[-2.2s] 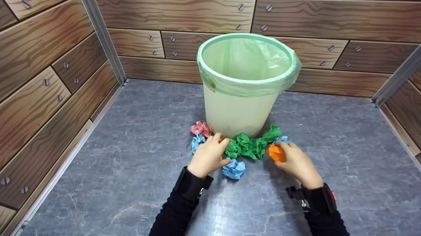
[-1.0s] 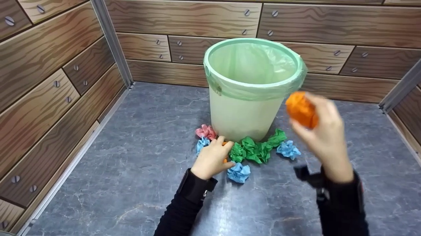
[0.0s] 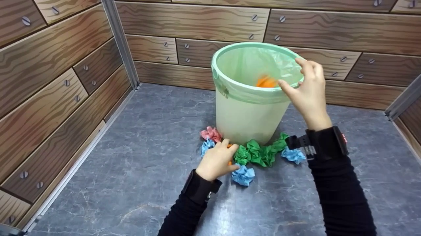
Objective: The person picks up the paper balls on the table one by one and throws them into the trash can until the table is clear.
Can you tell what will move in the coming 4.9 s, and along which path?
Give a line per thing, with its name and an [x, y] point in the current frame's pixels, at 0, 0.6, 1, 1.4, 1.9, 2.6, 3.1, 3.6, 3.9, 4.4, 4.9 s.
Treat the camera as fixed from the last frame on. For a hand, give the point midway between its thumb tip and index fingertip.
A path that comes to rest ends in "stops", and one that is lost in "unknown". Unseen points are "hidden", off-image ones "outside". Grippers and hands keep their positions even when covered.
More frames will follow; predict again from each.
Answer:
pink crumpled paper ball: [210, 134] [210, 134] [210, 134] [210, 134] [210, 134] [216, 137] [219, 138] [219, 137] [219, 136] [222, 133] [224, 140]
left hand: [243, 160] [244, 160] [244, 160] [243, 161] [239, 157] [226, 137] [224, 140] [225, 142] [225, 141] [227, 137] [231, 143]
right hand: [291, 75] [293, 106] [278, 137] [273, 149] [273, 151] [270, 153] [274, 153] [274, 155] [272, 155] stops

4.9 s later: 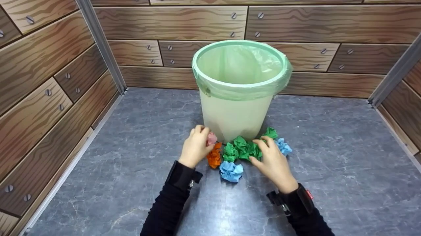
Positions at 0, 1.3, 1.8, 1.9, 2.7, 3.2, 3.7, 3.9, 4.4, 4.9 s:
pink crumpled paper ball: [210, 138] [249, 76] hidden hidden hidden hidden hidden hidden hidden hidden
blue crumpled paper ball: [284, 147] [284, 147] [284, 147] [284, 147] [284, 147] [284, 147] [284, 147] [275, 143] [273, 145] [272, 146]
left hand: [218, 141] [257, 80] [253, 78] [252, 82] [236, 141] [231, 148] [229, 147] [229, 147] [229, 148] [230, 151]
right hand: [257, 152] [253, 154] [253, 156] [253, 155] [256, 153] [258, 152] [275, 144] [279, 144] [278, 148] [278, 149]

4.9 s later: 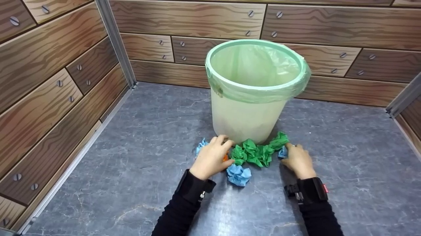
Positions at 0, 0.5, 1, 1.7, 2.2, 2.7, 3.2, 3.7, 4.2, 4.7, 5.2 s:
blue crumpled paper ball: [284, 152] [285, 150] [279, 152] [277, 148] [287, 88] [276, 69] hidden hidden hidden hidden hidden
right hand: [288, 155] [290, 152] [282, 153] [277, 149] [290, 90] [282, 69] [284, 73] [282, 115] [269, 146] [269, 151] [268, 152]

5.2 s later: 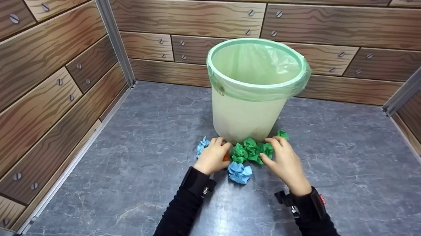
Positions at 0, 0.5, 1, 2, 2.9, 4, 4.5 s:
dark orange crumpled paper ball: [226, 157] [225, 156] [226, 156] [233, 147] [264, 128] hidden hidden
left hand: [234, 157] [234, 162] [234, 162] [242, 153] [273, 138] [266, 79] [270, 93]

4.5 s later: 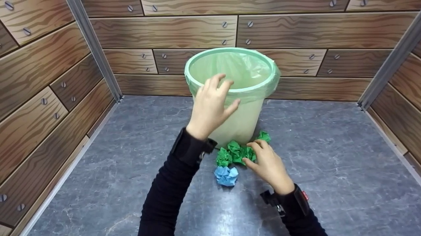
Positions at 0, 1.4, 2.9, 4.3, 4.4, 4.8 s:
blue crumpled paper ball: [226, 176] [226, 176] [222, 176] [222, 176] [222, 174] [232, 164]
left hand: [240, 96] [222, 149] stops
right hand: [250, 155] [248, 156] [224, 177] [226, 176] [227, 174] [235, 165]

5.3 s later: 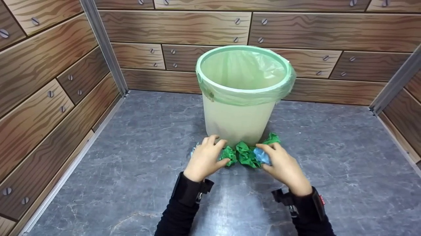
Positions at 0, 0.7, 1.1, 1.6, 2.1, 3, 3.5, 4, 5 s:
blue crumpled paper ball: [262, 156] [274, 120] [272, 79] [250, 84] hidden hidden hidden hidden hidden
left hand: [234, 153] [232, 154] [232, 153] [233, 153] [233, 154] [234, 154] [233, 154] [215, 146] [210, 157]
right hand: [264, 157] [274, 121] [275, 80] [268, 71] [275, 80] [260, 141] [258, 147] [256, 149] [254, 151]

